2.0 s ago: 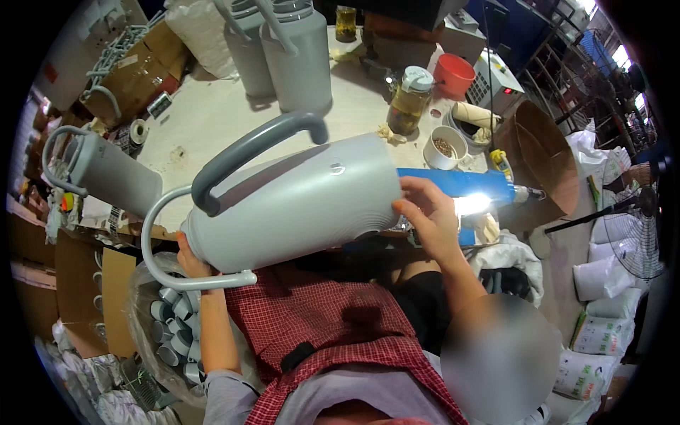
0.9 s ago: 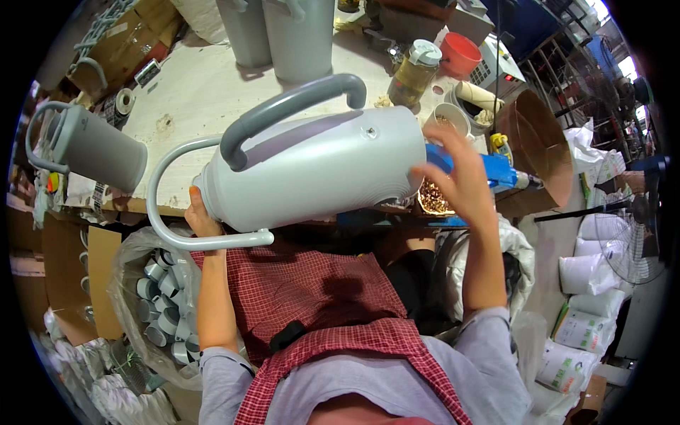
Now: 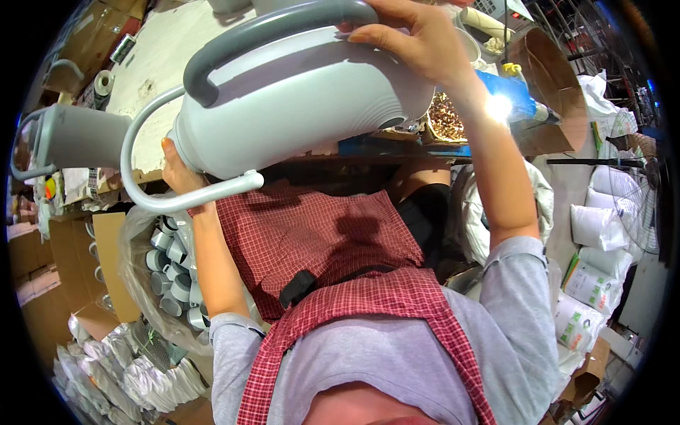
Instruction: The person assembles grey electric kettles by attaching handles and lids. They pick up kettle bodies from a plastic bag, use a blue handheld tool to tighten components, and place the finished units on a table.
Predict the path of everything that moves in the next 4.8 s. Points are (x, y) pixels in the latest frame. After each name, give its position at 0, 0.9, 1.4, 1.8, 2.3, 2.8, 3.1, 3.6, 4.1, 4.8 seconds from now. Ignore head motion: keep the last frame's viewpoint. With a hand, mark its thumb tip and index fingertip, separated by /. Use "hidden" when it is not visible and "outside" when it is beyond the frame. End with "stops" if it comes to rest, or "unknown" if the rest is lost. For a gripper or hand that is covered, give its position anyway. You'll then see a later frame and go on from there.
grey kettle body: (300, 101) (185, 100) (229, 146) (275, 152) (265, 187) (203, 214) (119, 133) (126, 73) (114, 76) (114, 76)
grey kettle body: outside outside outside outside outside outside outside outside (311, 232) (316, 227)
round grey base cap: hidden hidden hidden (492, 138) (401, 126) (327, 95) (227, 129) (170, 103) (157, 101) (157, 101)
left hand: (163, 143)/(187, 134) (139, 152)/(159, 133) (131, 237)/(141, 214) (158, 221)/(171, 195) (151, 271)/(155, 251) (112, 348)/(127, 336) unknown
right hand: (357, 31)/outside (501, 167)/(518, 157) (513, 279)/(519, 280) (508, 241)/(552, 201) (398, 292)/(423, 225) (271, 144)/(265, 142) (205, 74)/(219, 39) outside (214, 103)/(218, 68) (461, 105)/(462, 101)

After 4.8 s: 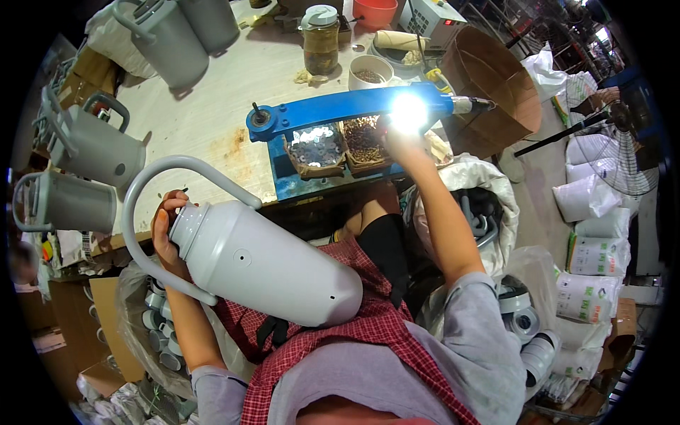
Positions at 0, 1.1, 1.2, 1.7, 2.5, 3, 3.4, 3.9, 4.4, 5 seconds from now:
grey kettle body: (271, 266) (260, 268) (260, 271) (250, 275) (218, 232) (217, 222) (277, 146) (333, 128) (343, 134) (298, 115)
left hand: (162, 211)/(184, 204) (169, 252)/(170, 264) (167, 254)/(169, 267) (150, 276)/(158, 286) (127, 298)/(135, 280) (125, 281)/(136, 265) (157, 196)/(173, 190) (215, 158)/(236, 170) (221, 153)/(236, 161) (192, 151)/(204, 144)
right hand: (388, 128)/(388, 124) (260, 102)/(275, 98) (260, 102)/(275, 96) (322, 141)/(321, 136) (284, 94)/(273, 88) (289, 108)/(268, 101) (377, 124)/(376, 112) (430, 111)/(428, 112) (433, 121)/(432, 119) (480, 211)/(491, 210)

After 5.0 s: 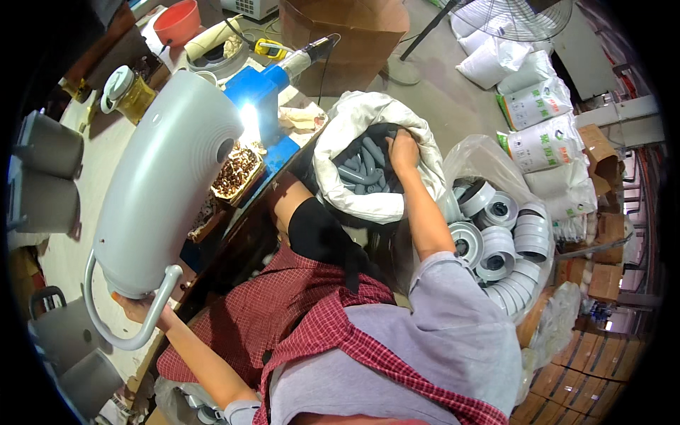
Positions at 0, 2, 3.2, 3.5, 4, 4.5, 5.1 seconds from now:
grey kettle body: (165, 181) (133, 236) (126, 255) (125, 253) (128, 254) (138, 236) (159, 327)
dark grey side handle: hidden (100, 220) (101, 221) (100, 222) (103, 223) (84, 244) (99, 347)
left hand: (113, 294)/(116, 276) (126, 278)/(145, 272) (126, 276)/(146, 272) (127, 276)/(146, 270) (120, 277)/(145, 259) (112, 292)/(128, 277) (166, 424)/(158, 406)
right hand: (387, 141)/(397, 132) (110, 221)/(86, 215) (112, 224)/(89, 219) (112, 227)/(90, 219) (115, 230)/(95, 219) (102, 257)/(79, 238) (240, 145)/(237, 138)

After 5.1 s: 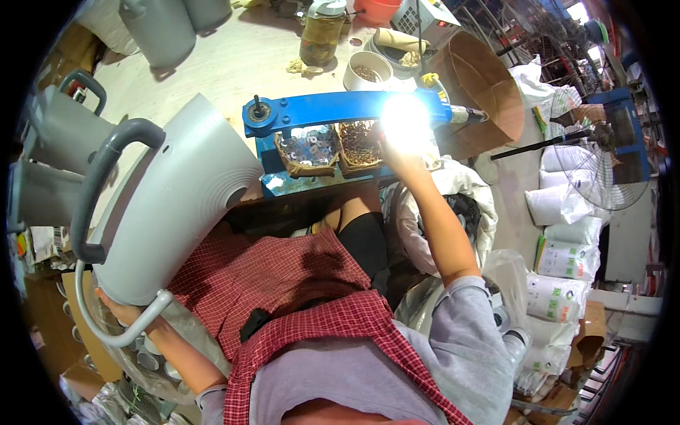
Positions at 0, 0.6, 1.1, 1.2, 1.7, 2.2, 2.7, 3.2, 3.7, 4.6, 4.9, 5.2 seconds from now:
grey kettle body: (175, 207) (190, 211) (195, 209) (194, 210) (191, 210) (193, 207) (191, 182) (188, 174) (220, 151) (223, 159) (216, 159) (199, 168)
dark grey side handle: (101, 170) (122, 179) (128, 175) (125, 175) (111, 176) (124, 171) (126, 143) (125, 132) (191, 102) (185, 94) (178, 96) (167, 91)
left hand: (99, 292)/(105, 270) (110, 297)/(116, 274) (111, 294)/(118, 274) (111, 295)/(118, 274) (110, 300)/(117, 277) (113, 293)/(118, 271) (104, 268)/(113, 244) (101, 256)/(112, 233) (113, 214)/(135, 198) (115, 202)/(136, 194) (111, 207)/(131, 197) (111, 198)/(127, 187)
right hand: (382, 135)/(383, 128) (265, 92)/(267, 85) (263, 96)/(270, 92) (267, 101)/(272, 95) (316, 159)/(315, 153) (286, 90)/(274, 86) (288, 98)/(276, 92) (297, 99)/(284, 85) (332, 110)/(335, 82) (259, 81)/(248, 54) (256, 87)/(248, 55) (236, 96)/(229, 68)

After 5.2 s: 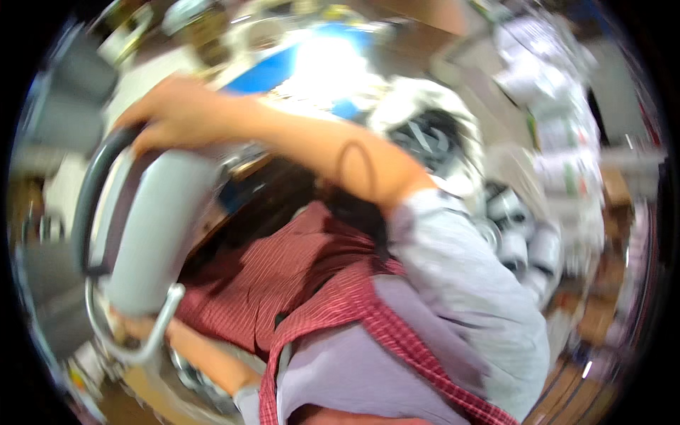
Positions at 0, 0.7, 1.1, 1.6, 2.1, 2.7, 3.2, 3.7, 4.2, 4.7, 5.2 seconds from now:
grey kettle body: (157, 228) (133, 212) (125, 224) (208, 260) (203, 290) (162, 364) (68, 302) (64, 297) (61, 291) stops
grey kettle body: (58, 115) (58, 115) (58, 115) (58, 115) (58, 115) (58, 115) (64, 157) (117, 274) (253, 288) (243, 291) (227, 299)
round grey base cap: hidden (522, 212) (503, 193) (421, 149) (218, 247) (169, 246) (119, 292) (107, 285) (96, 276) stops
dark grey side handle: (93, 186) (65, 198) (53, 217) (131, 284) (123, 325) (199, 358) (52, 244) (43, 247) (36, 249) stops
left hand: (111, 296)/(118, 278) (113, 323)/(118, 296) (110, 324)/(115, 305) (170, 366)/(164, 347) (182, 385)/(174, 368) outside unknown
right hand: (137, 158)/(119, 137) (416, 120)/(424, 95) (494, 191)/(511, 202) (442, 188)/(448, 127) (282, 310)/(214, 251) (111, 265)/(130, 269) unknown

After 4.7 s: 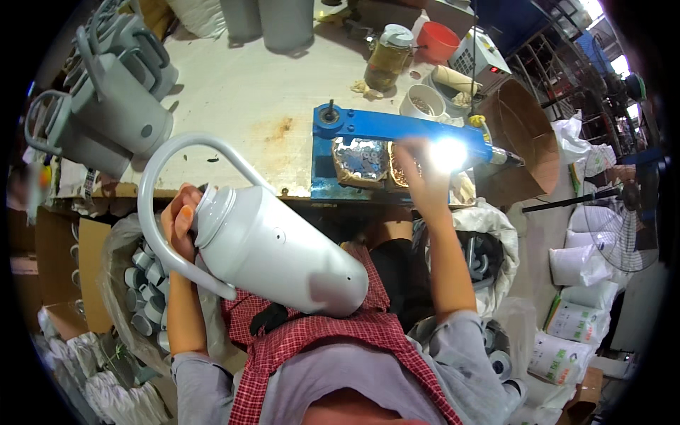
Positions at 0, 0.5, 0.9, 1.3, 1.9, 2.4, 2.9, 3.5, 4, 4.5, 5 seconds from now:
grey kettle body: (285, 253) (271, 250) (265, 259) (260, 259) (239, 236) (235, 217) (291, 144) (378, 143) (346, 141) (333, 132) (375, 147)
dark grey side handle: hidden hidden hidden hidden hidden hidden hidden hidden hidden (480, 247) (496, 162)
left hand: (189, 210)/(194, 218) (195, 233)/(190, 232) (181, 250)/(180, 254) (166, 250)/(172, 258) (129, 268)/(135, 252) (130, 262)/(133, 249) (162, 167)/(179, 157) (264, 142)/(278, 157) (235, 140)/(244, 132) (227, 133)/(239, 123) (261, 140)/(269, 154)
right hand: (398, 149)/(400, 144) (331, 102)/(337, 100) (371, 161)/(371, 154) (377, 165)/(377, 161) (374, 147)/(374, 141) (344, 105)/(344, 96) (398, 141)/(399, 121) (475, 162)/(470, 155) (448, 182)/(456, 176) (478, 257)/(487, 249) (495, 186)/(506, 146)

